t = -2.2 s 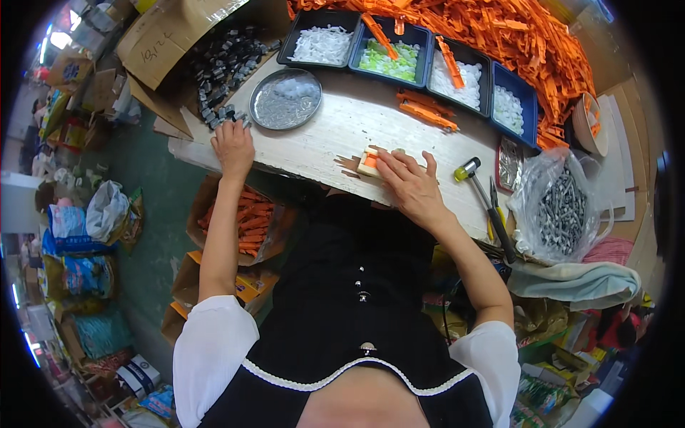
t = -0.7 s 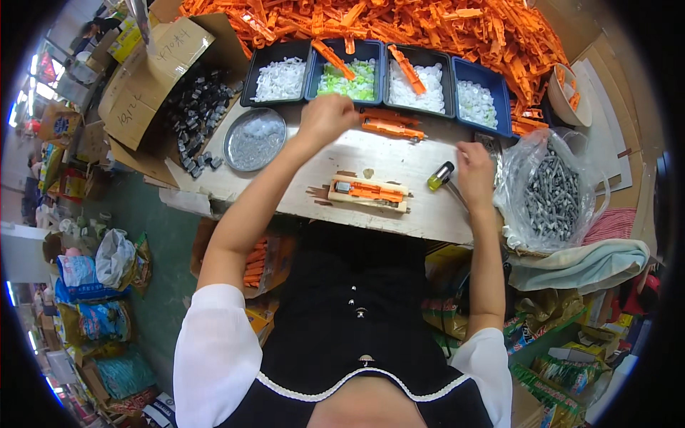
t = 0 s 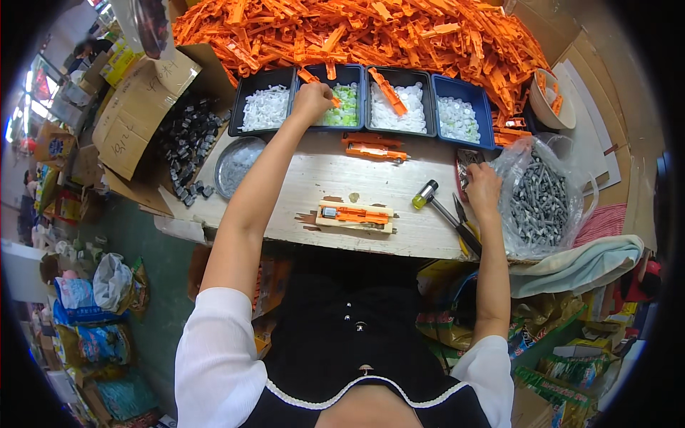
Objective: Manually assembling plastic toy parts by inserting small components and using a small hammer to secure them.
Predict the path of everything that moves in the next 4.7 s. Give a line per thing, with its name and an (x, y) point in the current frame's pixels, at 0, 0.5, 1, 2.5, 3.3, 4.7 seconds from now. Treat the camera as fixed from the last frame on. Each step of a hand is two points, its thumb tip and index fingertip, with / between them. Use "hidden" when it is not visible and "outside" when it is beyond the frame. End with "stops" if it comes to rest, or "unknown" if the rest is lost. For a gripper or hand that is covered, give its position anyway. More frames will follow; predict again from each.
small pale plastic gear: hidden (331, 87) (341, 184) (338, 221) (344, 203) hidden
thin metal pin: hidden hidden (399, 190) (341, 221) hidden hidden
left hand: (331, 103)/(328, 98) (332, 86)/(333, 84) (338, 188)/(344, 179) (337, 229)/(342, 215) (340, 203)/(343, 197) (391, 111)/(391, 109)
right hand: (472, 175)/(470, 173) (473, 175)/(471, 173) (408, 191)/(404, 188) (345, 224)/(344, 218) (352, 210)/(351, 206) (471, 169)/(475, 166)

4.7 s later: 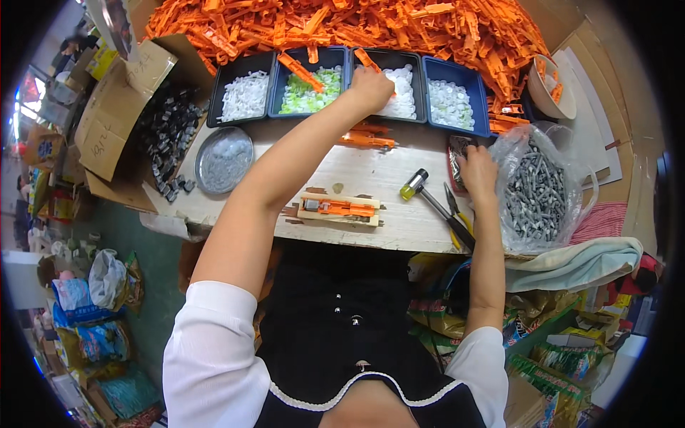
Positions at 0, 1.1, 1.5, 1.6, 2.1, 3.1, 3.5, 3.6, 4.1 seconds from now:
small white plastic gear: hidden (340, 193) (332, 217) (332, 216) (334, 223) (331, 231) (330, 234) (329, 234) (328, 225)
thin metal pin: hidden (373, 192) (336, 211) (336, 211) (335, 219) (333, 227) hidden hidden hidden
left hand: (379, 95)/(380, 93) (337, 195)/(341, 186) (326, 219)/(335, 212) (326, 217)/(333, 212) (327, 224)/(328, 219) (325, 231)/(326, 226) (324, 235)/(324, 232) (323, 235)/(323, 232) (322, 226)/(325, 223)
right hand: (464, 157)/(470, 153) (390, 193)/(385, 191) (357, 210)/(346, 206) (357, 211)/(346, 207) (351, 217)/(341, 214) (348, 224)/(338, 221) (346, 228)/(337, 226) (346, 228)/(336, 226) (340, 223)/(330, 220)

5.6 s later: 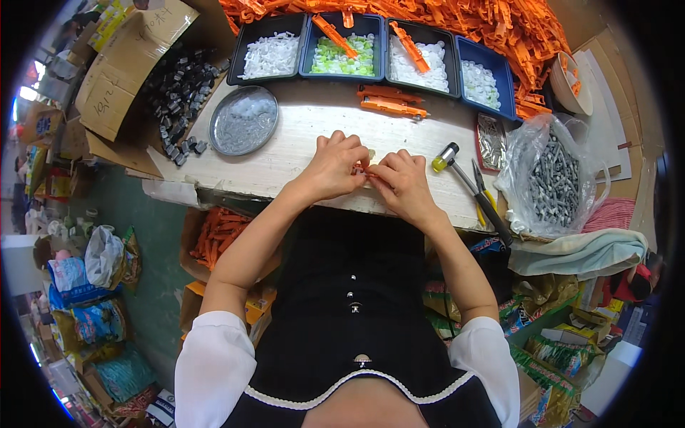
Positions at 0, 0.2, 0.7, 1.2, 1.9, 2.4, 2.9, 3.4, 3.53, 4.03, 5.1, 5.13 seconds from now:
thin metal pin: hidden hidden hidden hidden (394, 173) (382, 175) (380, 175) hidden hidden hidden hidden hidden
left hand: (362, 179)/(362, 167) (361, 177)/(363, 167) (463, 94)/(463, 89) (479, 88)/(479, 88) (382, 188)/(383, 177) (373, 187)/(374, 175) (370, 185)/(375, 177) (372, 186)/(376, 179) (375, 183)/(380, 174) (364, 179)/(365, 173) (365, 180)/(364, 167) (366, 180)/(365, 166)
right hand: (376, 181)/(374, 173) (405, 172)/(403, 164) (481, 146)/(487, 140) (485, 145)/(484, 144) (403, 168)/(397, 167) (390, 169)/(386, 172) (384, 168)/(378, 173) (390, 189)/(391, 182) (393, 184)/(392, 179) (383, 177)/(384, 173) (413, 166)/(411, 162) (422, 165)/(420, 161)

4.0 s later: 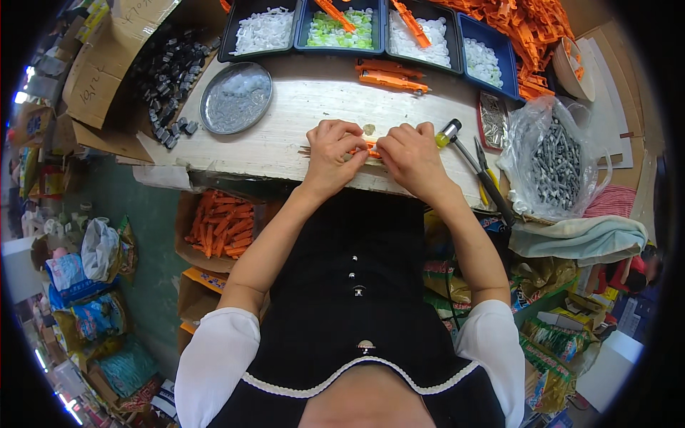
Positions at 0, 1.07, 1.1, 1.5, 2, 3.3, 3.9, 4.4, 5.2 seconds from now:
left hand: (364, 154)/(365, 148) (365, 155)/(364, 141) (366, 155)/(365, 141) (369, 154)/(367, 148) (365, 157)/(366, 142) (266, 24)/(264, 21) (314, 136)/(315, 125) (225, 102)/(223, 96) (244, 97)/(247, 93)
right hand: (384, 152)/(385, 148) (416, 141)/(414, 137) (424, 141)/(423, 136) (513, 142)/(514, 138) (532, 154)/(539, 142) (539, 162)/(543, 161) (537, 156)/(542, 154) (535, 153)/(540, 149) (546, 141)/(551, 141)

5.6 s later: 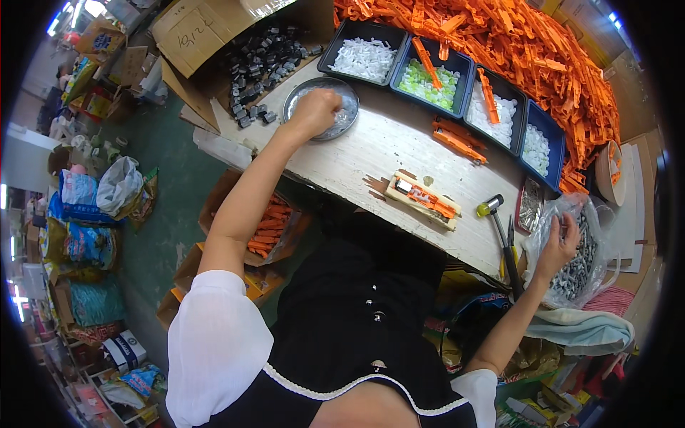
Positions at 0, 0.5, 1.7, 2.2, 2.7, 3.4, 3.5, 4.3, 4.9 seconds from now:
gray plastic rod: (562, 227) (486, 205) (444, 188) (440, 185) (438, 200) (443, 205) stops
small metal spring: hidden (334, 103) (418, 172) (419, 174) hidden hidden hidden hidden hidden
left hand: (329, 110)/(333, 110) (335, 110)/(335, 104) (409, 173)/(410, 168) (410, 176)/(414, 170) (416, 195)/(424, 192) (422, 202)/(425, 191) (422, 202)/(425, 191) (421, 202)/(422, 199) (418, 205)/(419, 203)
right hand: (557, 219)/(564, 214) (477, 206)/(483, 197) (442, 197)/(450, 194) (439, 195)/(448, 192) (437, 205)/(437, 198) (451, 212)/(448, 207) (450, 212)/(447, 207) (444, 210)/(452, 214) (471, 162)/(474, 162)

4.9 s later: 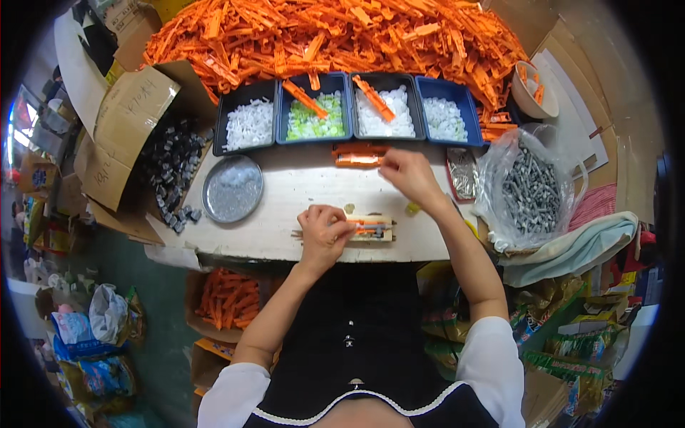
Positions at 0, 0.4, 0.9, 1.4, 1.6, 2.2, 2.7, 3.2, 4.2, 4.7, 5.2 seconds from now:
small yellow-faced hammer: (413, 208) (413, 208) (413, 208) (413, 208) (413, 208) (413, 208) (413, 208) (413, 208) (447, 229) (393, 253) (394, 255)
orange plastic toy cover shell: hidden (423, 31) (422, 31) (425, 78) (409, 130) (413, 227) (357, 216) (336, 222) (357, 224) stops
left hand: (353, 232)/(352, 230) (355, 232)/(355, 229) (352, 234)/(355, 228) (352, 236)/(354, 230) (348, 228)/(345, 215) (400, 259)/(396, 233) (333, 247)/(328, 229) (325, 230)/(321, 202) (321, 232)/(350, 227) (326, 229)/(349, 225) (329, 230)/(349, 226)
right hand: (384, 168)/(388, 166) (365, 101)/(372, 95) (401, 37)/(410, 41) (437, 81)/(431, 85) (431, 129)/(423, 128) (406, 223)/(418, 199) (369, 224)/(358, 201) (354, 228)/(338, 214) (438, 215)/(438, 200) (396, 232)/(394, 222) (392, 230)/(399, 229)

